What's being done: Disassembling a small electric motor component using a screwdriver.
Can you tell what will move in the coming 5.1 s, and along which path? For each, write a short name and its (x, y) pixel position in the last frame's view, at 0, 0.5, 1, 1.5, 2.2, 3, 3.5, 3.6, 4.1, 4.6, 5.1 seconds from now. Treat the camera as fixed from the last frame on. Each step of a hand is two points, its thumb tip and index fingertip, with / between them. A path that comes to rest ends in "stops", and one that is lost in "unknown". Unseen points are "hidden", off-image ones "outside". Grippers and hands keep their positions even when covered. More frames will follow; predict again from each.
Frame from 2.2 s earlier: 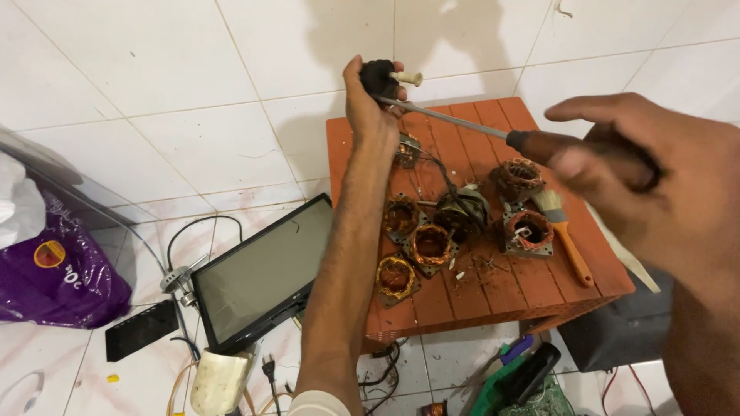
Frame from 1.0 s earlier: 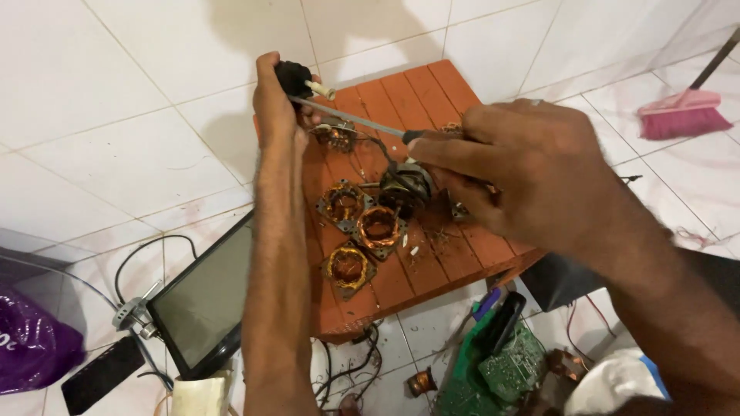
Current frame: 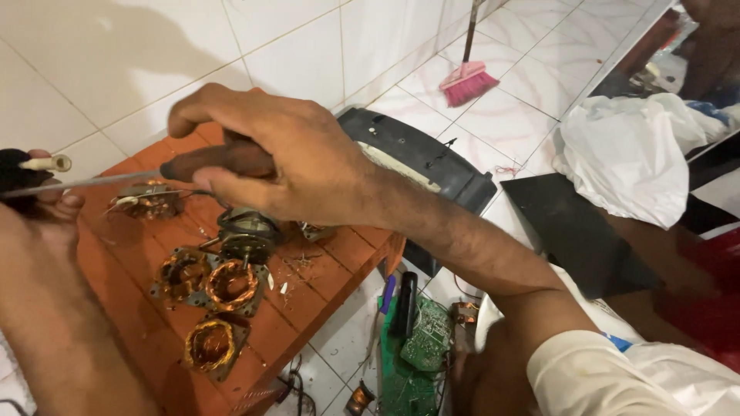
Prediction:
small black motor part with white shaft: (14, 171) (32, 171) (57, 162) (59, 156) (61, 152) (21, 135) (24, 133) (22, 133) (10, 136) (7, 146) outside
long screwdriver with brown handle: (173, 171) (171, 161) (170, 143) (174, 136) (172, 135) (194, 106) (202, 101) (203, 100) (206, 104) (162, 136) (164, 154)
left hand: outside/(16, 159) outside/(45, 154) outside/(69, 140) outside/(79, 140) outside/(80, 136) outside/(18, 111) outside/(18, 114) outside/(18, 112) outside/(16, 108) outside/(21, 119) outside/(1, 121)
right hand: (210, 177)/(184, 126) (184, 162)/(185, 111) (210, 119)/(184, 57) (224, 124)/(193, 28) (219, 126)/(188, 31) (248, 84)/(241, 53) (259, 74)/(253, 47) (260, 73)/(252, 45) (260, 55)/(259, 48) (218, 137)/(214, 100) (235, 166)/(203, 112)

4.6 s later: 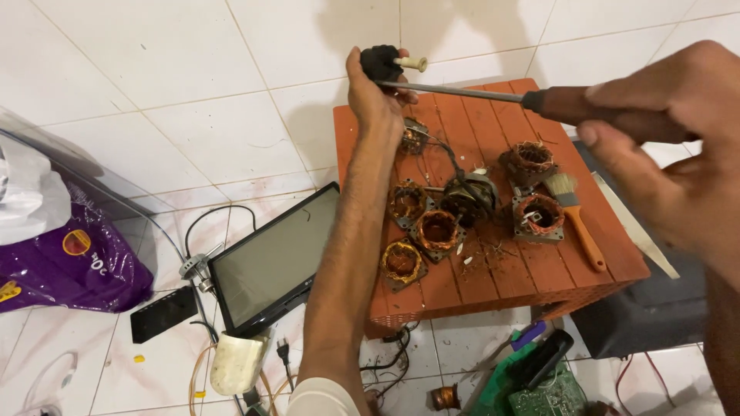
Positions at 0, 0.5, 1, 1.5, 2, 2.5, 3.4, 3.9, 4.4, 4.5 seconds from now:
small black motor part with white shaft: (382, 65) (376, 63) (384, 65) (382, 69) (381, 72) (388, 72) (392, 74) (399, 76) stops
long screwdriver with brown handle: (536, 102) (530, 116) (534, 106) (532, 110) (527, 107) (538, 99) (545, 98) (553, 95) (551, 90) (555, 82)
left hand: (351, 52)/(399, 50) (347, 50)/(390, 47) (356, 52)/(399, 51) (354, 57)/(401, 57) (354, 60)/(398, 59) (362, 59)/(403, 58) (366, 60)/(405, 61) (376, 60)/(411, 62) stops
right hand: (583, 121)/(612, 90) (579, 151)/(595, 96) (591, 124)/(635, 52) (588, 114)/(633, 35) (579, 120)/(641, 29) (609, 101)/(667, 4) (611, 113)/outside (624, 87)/outside (629, 84)/(651, 83) (631, 84)/(642, 85)

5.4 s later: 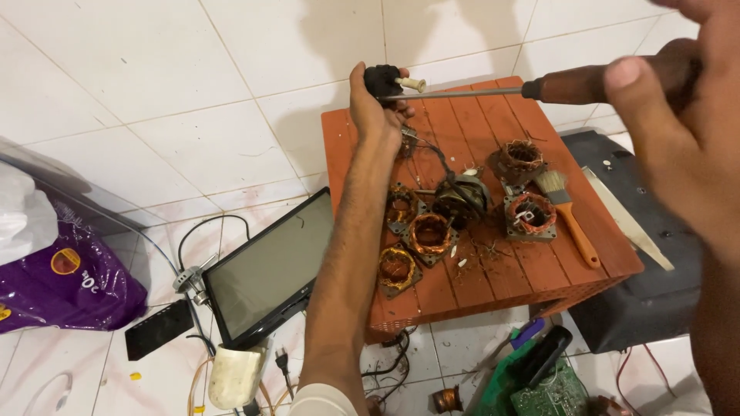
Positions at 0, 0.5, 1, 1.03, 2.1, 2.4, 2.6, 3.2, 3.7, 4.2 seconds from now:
small black motor part with white shaft: (383, 82) (385, 81) (390, 83) (391, 83) (396, 92) (399, 89) (397, 87) (401, 78) stops
long screwdriver with brown handle: (535, 89) (537, 90) (521, 105) (521, 106) (527, 104) (532, 91) (534, 90) (562, 82) (561, 82) (570, 86)
left hand: (358, 68)/(394, 69) (360, 66)/(395, 67) (366, 68)/(401, 69) (367, 69)/(400, 69) (373, 75)/(404, 78) (374, 71)/(407, 74) (374, 69)/(404, 73) (376, 59)/(412, 63) (376, 60)/(411, 62) (375, 66)/(409, 66)
right hand: (622, 62)/outside (618, 62)/outside (572, 106)/(600, 24) (573, 105)/(594, 32) (579, 104)/outside (597, 65)/(636, 2) (589, 71)/(632, 2) (642, 70)/(664, 35) (648, 71)/(665, 37) (669, 73)/(671, 34)

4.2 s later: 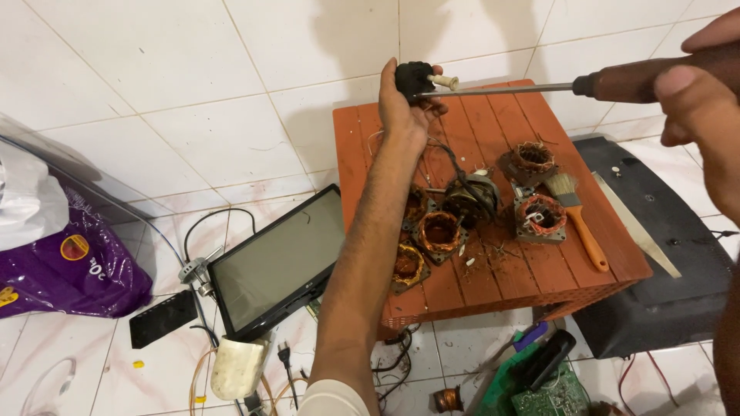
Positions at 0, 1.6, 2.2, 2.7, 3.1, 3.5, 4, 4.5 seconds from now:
long screwdriver with brown handle: (586, 86) (624, 73) (618, 71) (611, 68) (612, 67) (582, 79) (568, 96) (552, 115)
left hand: (389, 63)/(422, 63) (390, 64)/(421, 67) (392, 57)/(427, 62) (396, 58)/(432, 65) (397, 58)/(435, 65) (392, 64)/(421, 68) (383, 69)/(414, 73) (382, 67)/(409, 75)
right hand: (688, 74)/(691, 35) (710, 75)/(717, 74) unknown

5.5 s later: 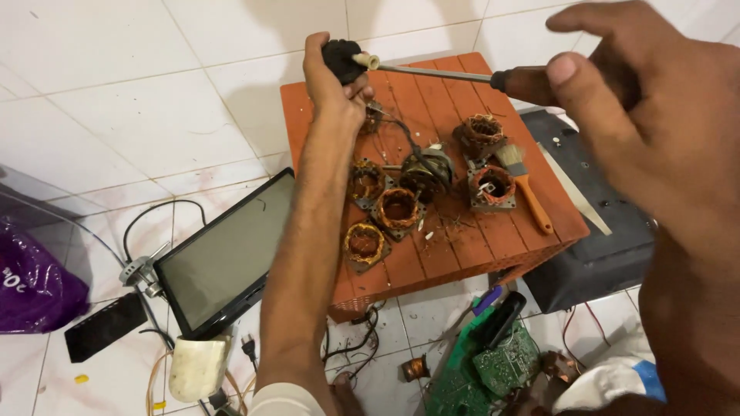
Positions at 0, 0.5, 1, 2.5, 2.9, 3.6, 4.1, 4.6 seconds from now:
long screwdriver with brown handle: (504, 81) (505, 71) (501, 59) (493, 72) (506, 66) (502, 69) (503, 77) (501, 58)
right hand: (549, 71)/(565, 11) (555, 68)/outside (564, 40)/outside (541, 82)/outside (562, 42)/outside (550, 72)/outside (552, 112)/(544, 63) (554, 68)/outside

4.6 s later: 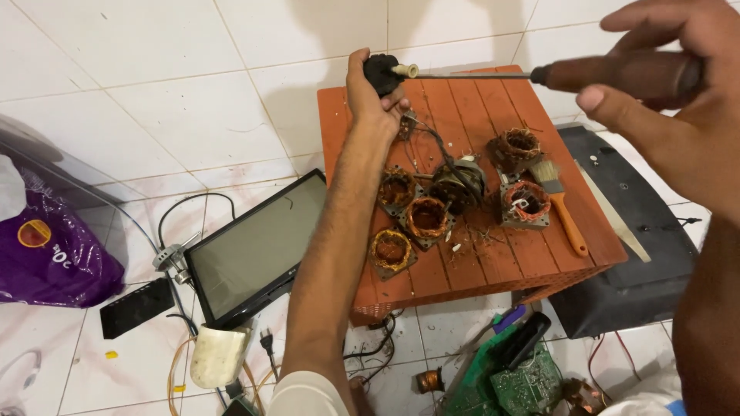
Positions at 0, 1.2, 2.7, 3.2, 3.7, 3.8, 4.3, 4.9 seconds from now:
small black motor part with white shaft: (384, 74) (381, 74) (397, 93) (373, 57) (375, 55) (376, 55) stops
long screwdriver with brown handle: (543, 75) (543, 79) (479, 121) (552, 71) (598, 40) (590, 43) (582, 46) (578, 46)
left hand: (360, 53)/(385, 61) (358, 55)/(383, 63) (376, 71)/(401, 80) (341, 35)/(383, 39) (348, 31)/(379, 31) (348, 30)/(378, 31) (352, 29)/(386, 31) (353, 31)/(389, 33)
right hand: (598, 86)/(623, 17) (602, 67)/outside (496, 164)/(489, 118) unknown

